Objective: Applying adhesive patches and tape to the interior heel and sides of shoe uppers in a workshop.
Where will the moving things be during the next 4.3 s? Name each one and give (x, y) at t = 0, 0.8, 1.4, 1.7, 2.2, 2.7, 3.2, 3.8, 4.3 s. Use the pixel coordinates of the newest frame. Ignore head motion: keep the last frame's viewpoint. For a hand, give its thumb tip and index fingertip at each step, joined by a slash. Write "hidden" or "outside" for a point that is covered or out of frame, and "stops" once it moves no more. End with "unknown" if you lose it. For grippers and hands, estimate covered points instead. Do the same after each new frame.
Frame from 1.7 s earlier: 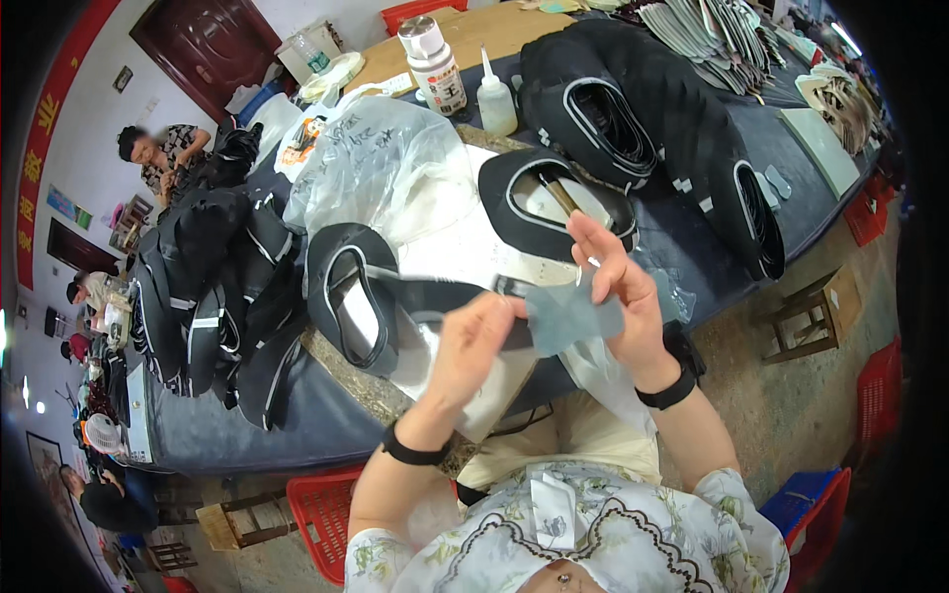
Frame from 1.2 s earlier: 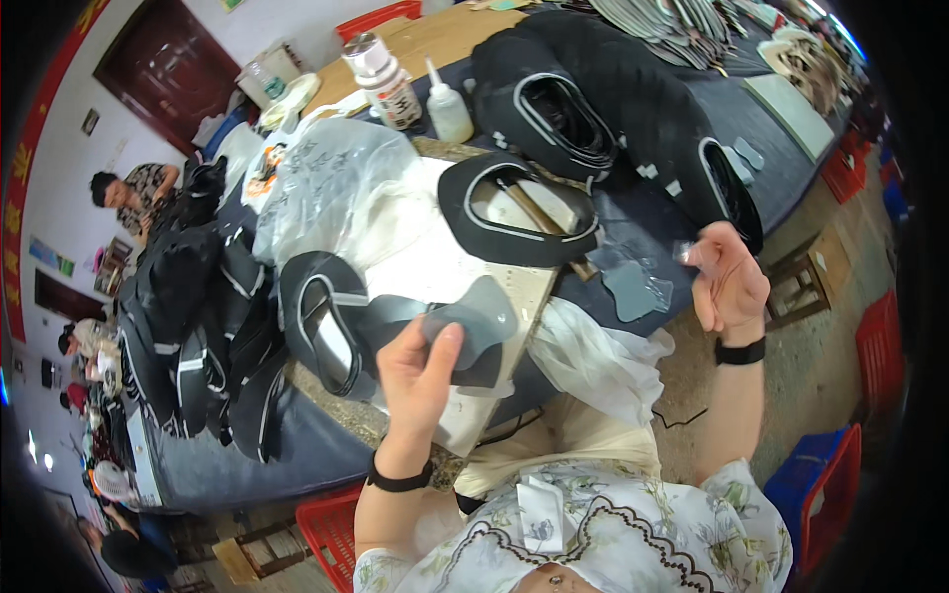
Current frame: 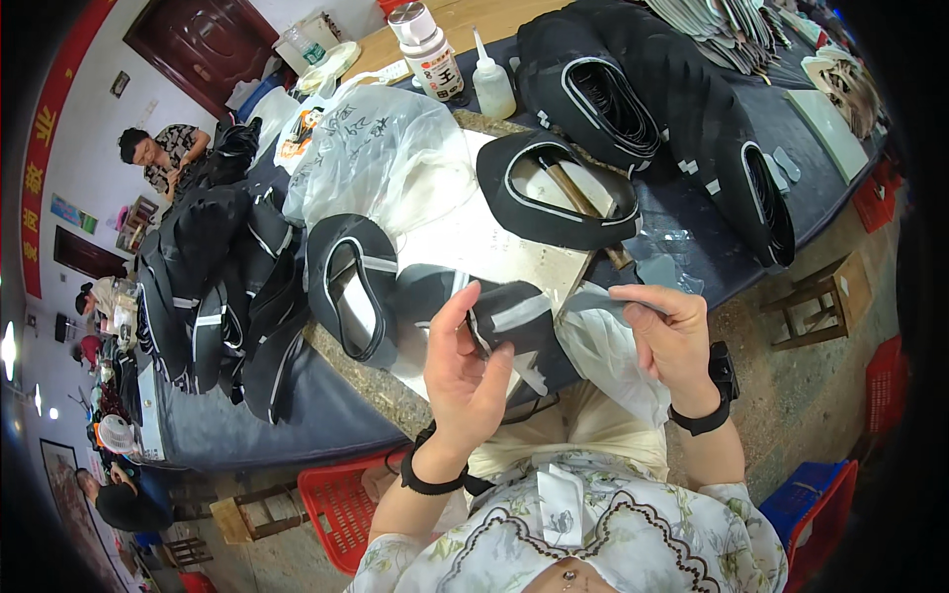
gray adhesive heel patch: (596, 302) (562, 317) (560, 329) (558, 331) (539, 346) (552, 371) (542, 379) (507, 332) (510, 337)
left hand: (509, 349)/(480, 290) (526, 350)/(507, 298) (517, 355)/(515, 299) (506, 352)/(510, 301) (514, 365)/(483, 316) (514, 374)/(490, 314) (515, 373)/(497, 309) (481, 337)/(453, 283) (479, 343)/(449, 292)
right hand: (627, 312)/(614, 295) (569, 323)/(572, 259) (568, 338)/(566, 272) (566, 338)/(562, 272) (575, 343)/(563, 295) (596, 344)/(565, 325) (573, 387)/(561, 382) (562, 346)/(560, 321) (599, 295)/(594, 285)

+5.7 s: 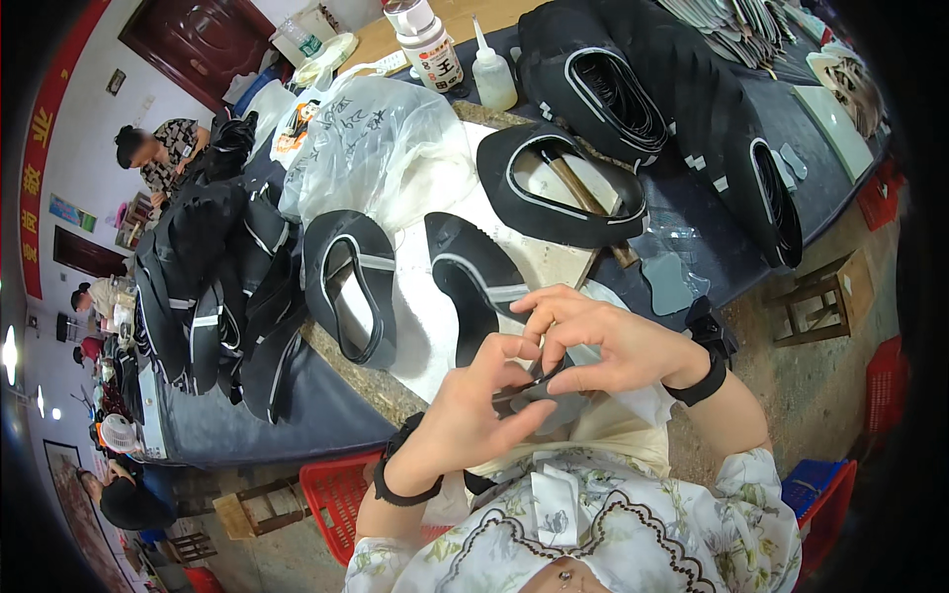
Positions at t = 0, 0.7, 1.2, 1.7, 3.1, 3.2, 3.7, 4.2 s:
black shoe upper with white seam tape: (483, 294) (451, 305) (461, 311) (468, 310) (471, 318) (474, 313) (470, 313) (469, 300)
gray adhesive heel patch: (546, 382) (520, 311) (516, 312) (529, 312) (546, 362) (540, 367) (548, 377) (489, 336)
left hand: (547, 405)/(532, 361) (519, 336)/(509, 343) (518, 349)/(518, 340) (520, 346)/(519, 341) (523, 383)/(531, 352) (535, 392)/(539, 369) (540, 409)/(543, 392) (463, 369)/(460, 322)
right hand: (559, 393)/(559, 376) (551, 333)/(559, 315) (547, 333)/(546, 321) (556, 321)/(554, 315) (597, 323)/(599, 314) (557, 363)/(563, 348) (530, 314)/(549, 304) (548, 350)/(552, 342)

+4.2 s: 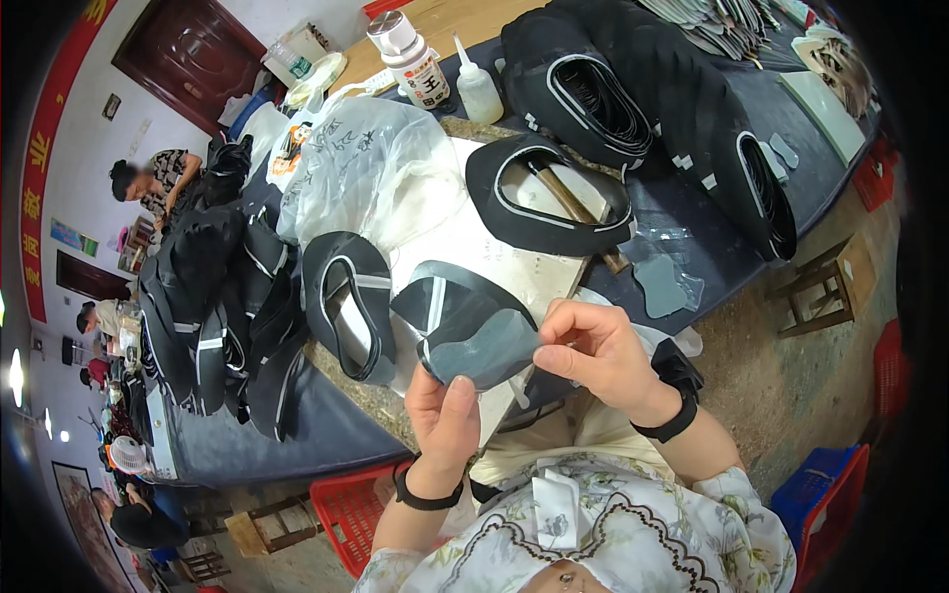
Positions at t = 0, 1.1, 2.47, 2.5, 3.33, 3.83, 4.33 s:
black shoe upper with white seam tape: (463, 316) (479, 323) (502, 324) (501, 324) (488, 312) (480, 308) (476, 306)
gray adhesive heel patch: (483, 350) (499, 364) (524, 402) (523, 400) (485, 355) (477, 346) (482, 344)
left hand: (460, 382)/(455, 337) (478, 396)/(477, 350) (497, 401)/(513, 364) (496, 402)/(513, 364) (440, 343)/(467, 316) (430, 346)/(448, 319) (443, 350)/(455, 323)
right hand: (540, 360)/(544, 353) (541, 336)/(543, 339) (523, 370)/(514, 381) (521, 366)/(514, 381) (527, 358)/(522, 353) (534, 348)/(538, 342) (513, 356)/(519, 355)

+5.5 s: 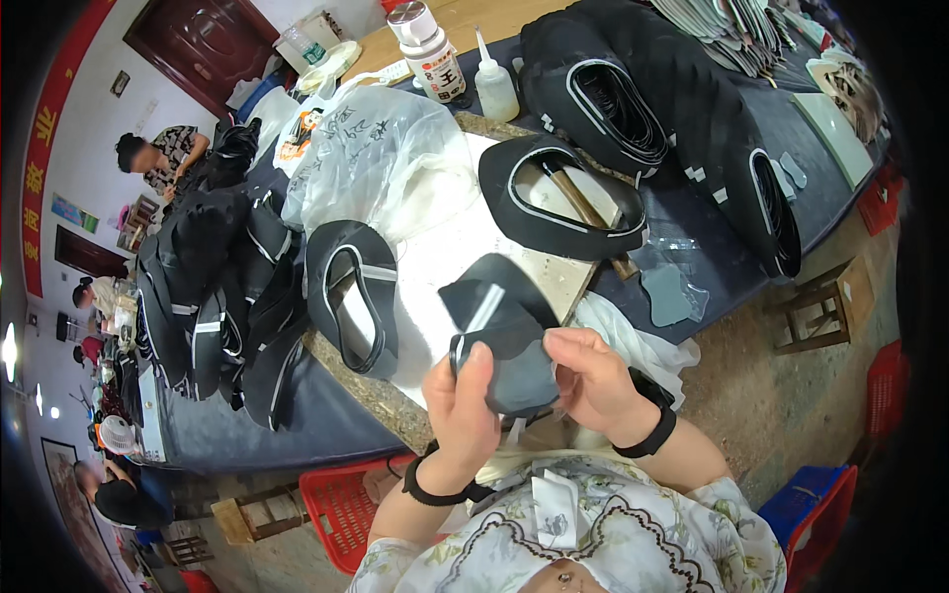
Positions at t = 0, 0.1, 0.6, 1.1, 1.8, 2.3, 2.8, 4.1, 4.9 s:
black shoe upper with white seam tape: (501, 322) (495, 326) (522, 325) (586, 340) (531, 340) (353, 348) (340, 317) (371, 322) (371, 322)
gray adhesive heel patch: (520, 378) (513, 388) (474, 375) (491, 367) (513, 355) hidden hidden hidden hidden
plain white plastic bag: (635, 345) (635, 345) (635, 345) (635, 345) (635, 345) (635, 345) (635, 345) (635, 345) (594, 360)
left hand: (476, 347)/(505, 340) (466, 347)/(503, 349) (484, 402)/(479, 357) (434, 371)/(419, 338) (510, 372)/(517, 346) (385, 433)/(337, 391) (398, 391)/(381, 368) (562, 425)/(578, 410) (584, 445)/(592, 440)
right hand: (542, 347)/(553, 369) (531, 365)/(523, 367) (490, 412)/(485, 404) (496, 402)/(511, 407) (542, 355)/(533, 371) (553, 364)/(521, 358) (611, 334)/(589, 340) (656, 328)/(638, 341) (604, 375)/(598, 369)

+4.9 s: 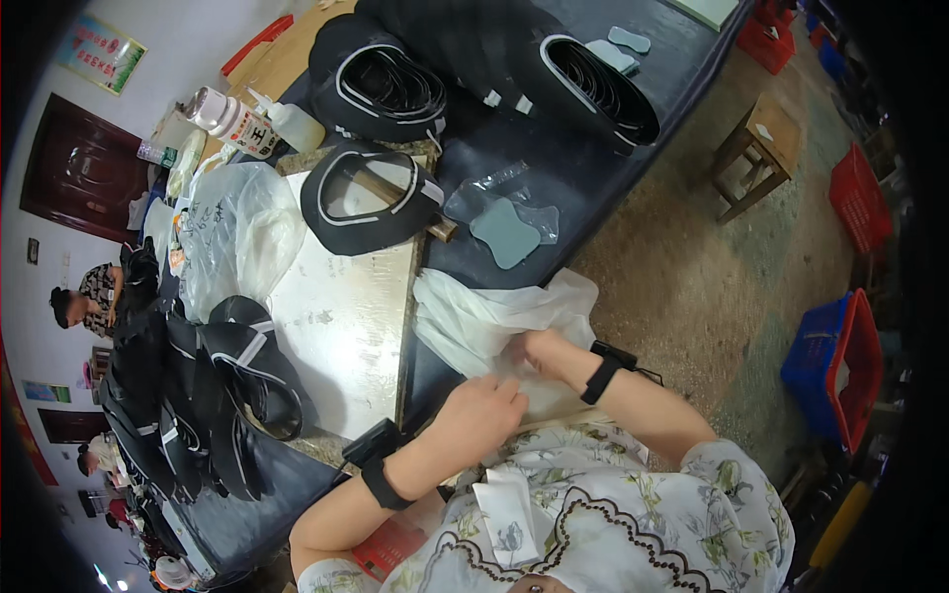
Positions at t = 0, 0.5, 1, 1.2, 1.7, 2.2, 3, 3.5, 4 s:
black shoe upper with white seam tape: (371, 199) (371, 199) (371, 199) (371, 199) (371, 199) (371, 199) (371, 199) (371, 199) (300, 198)
gray adhesive heel patch: (506, 233) (506, 233) (504, 229) (512, 243) (423, 264) (423, 286) (432, 310) (515, 260) (485, 221)
glossy gray adhesive heel patch: hidden hidden hidden hidden hidden hidden (380, 318) (327, 340) (327, 340)
plain white plastic bag: (501, 323) (504, 321) (459, 339) stops
left hand: (504, 416)/(509, 407) (415, 285)/(412, 266) (417, 296)/(414, 288) (390, 327)/(386, 318) (434, 306)/(424, 282) (424, 323)/(426, 312) (413, 331)/(418, 329) (345, 292)/(322, 272) (286, 246)/(288, 226)
right hand: (518, 333)/(510, 331) (560, 356)/(559, 347) (528, 265)/(520, 241) (537, 276)/(528, 261) (473, 257)/(471, 265) (444, 314)/(449, 314) (451, 310)/(459, 316) (545, 252)/(555, 257) (519, 222)/(507, 203)

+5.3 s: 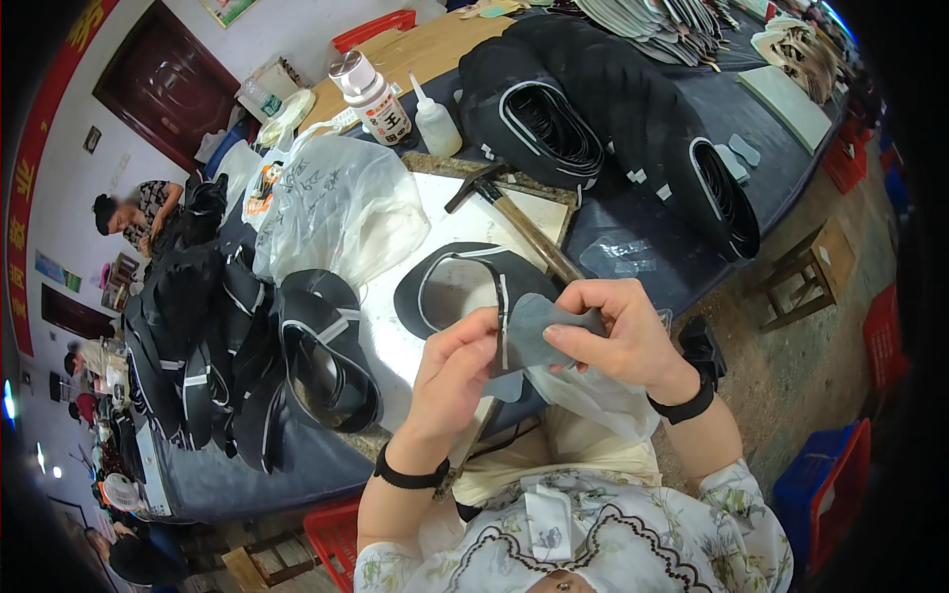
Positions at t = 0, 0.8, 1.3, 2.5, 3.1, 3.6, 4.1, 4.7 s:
black shoe upper with white seam tape: (477, 301) (494, 311) (515, 308) (477, 287) (472, 300) (481, 319) (514, 323) (472, 301)
gray adhesive heel patch: (546, 331) (531, 361) (564, 375) (533, 296) (519, 313) (527, 366) (540, 400) (516, 365)
left hand: (508, 352)/(531, 322) (475, 360)/(500, 341) (531, 376)/(544, 368) (498, 320)/(514, 324) (472, 315)/(495, 305) (486, 370)/(499, 362) (532, 400)/(539, 370) (466, 358)/(485, 324)
right hand: (554, 336)/(554, 337) (568, 341)/(582, 352) (611, 342)/(611, 330) (535, 345)/(537, 357) (590, 319)/(588, 320) (565, 335)/(563, 333) (577, 362)/(593, 323) (557, 373)/(556, 379)

